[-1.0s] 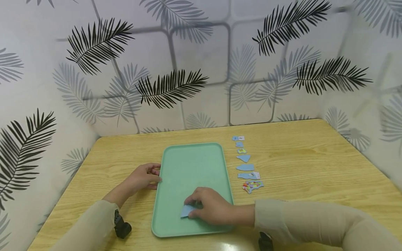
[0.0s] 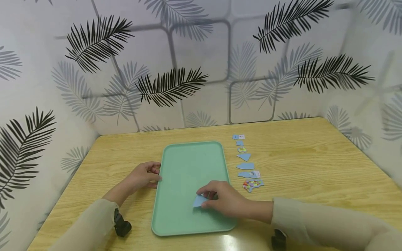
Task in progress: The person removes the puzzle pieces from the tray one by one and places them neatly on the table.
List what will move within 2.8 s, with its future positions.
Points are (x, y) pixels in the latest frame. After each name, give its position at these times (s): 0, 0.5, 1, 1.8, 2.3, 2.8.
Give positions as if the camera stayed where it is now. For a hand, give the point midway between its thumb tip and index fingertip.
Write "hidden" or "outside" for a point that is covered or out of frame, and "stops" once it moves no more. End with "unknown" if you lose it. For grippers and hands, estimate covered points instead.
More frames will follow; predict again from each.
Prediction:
light blue puzzle piece: (200, 202) (215, 196) (234, 192) (255, 193) (258, 195) (258, 196)
right hand: (200, 195) (214, 190) (232, 186) (250, 186) (253, 188) (253, 189)

